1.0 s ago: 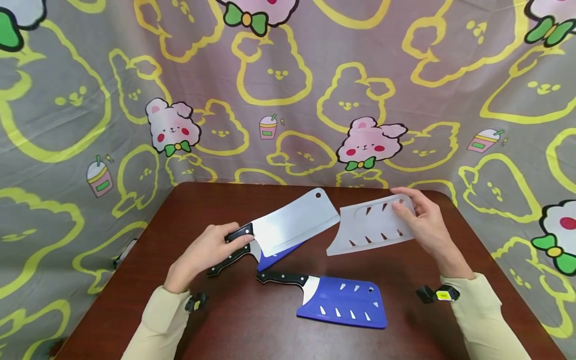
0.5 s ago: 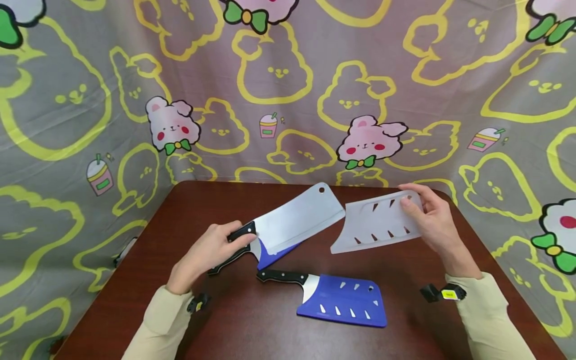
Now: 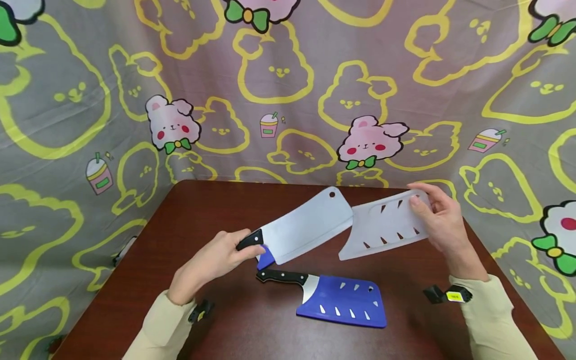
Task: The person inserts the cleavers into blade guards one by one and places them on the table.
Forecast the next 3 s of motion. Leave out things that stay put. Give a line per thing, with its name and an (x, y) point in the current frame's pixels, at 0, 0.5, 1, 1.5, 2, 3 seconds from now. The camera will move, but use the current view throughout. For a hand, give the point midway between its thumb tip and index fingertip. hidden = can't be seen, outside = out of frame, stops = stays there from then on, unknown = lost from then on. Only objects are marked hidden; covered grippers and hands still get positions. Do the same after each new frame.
steel cleaver with black handle: (295, 230) (312, 256) (320, 255) (339, 250) (342, 247) (352, 245)
translucent white blade guard: (388, 224) (393, 232) (380, 235) (362, 241) (359, 239) (368, 241)
left hand: (259, 252) (274, 269) (274, 268) (298, 262) (301, 258) (304, 250)
right hand: (410, 194) (411, 199) (398, 201) (380, 207) (377, 206) (383, 216)

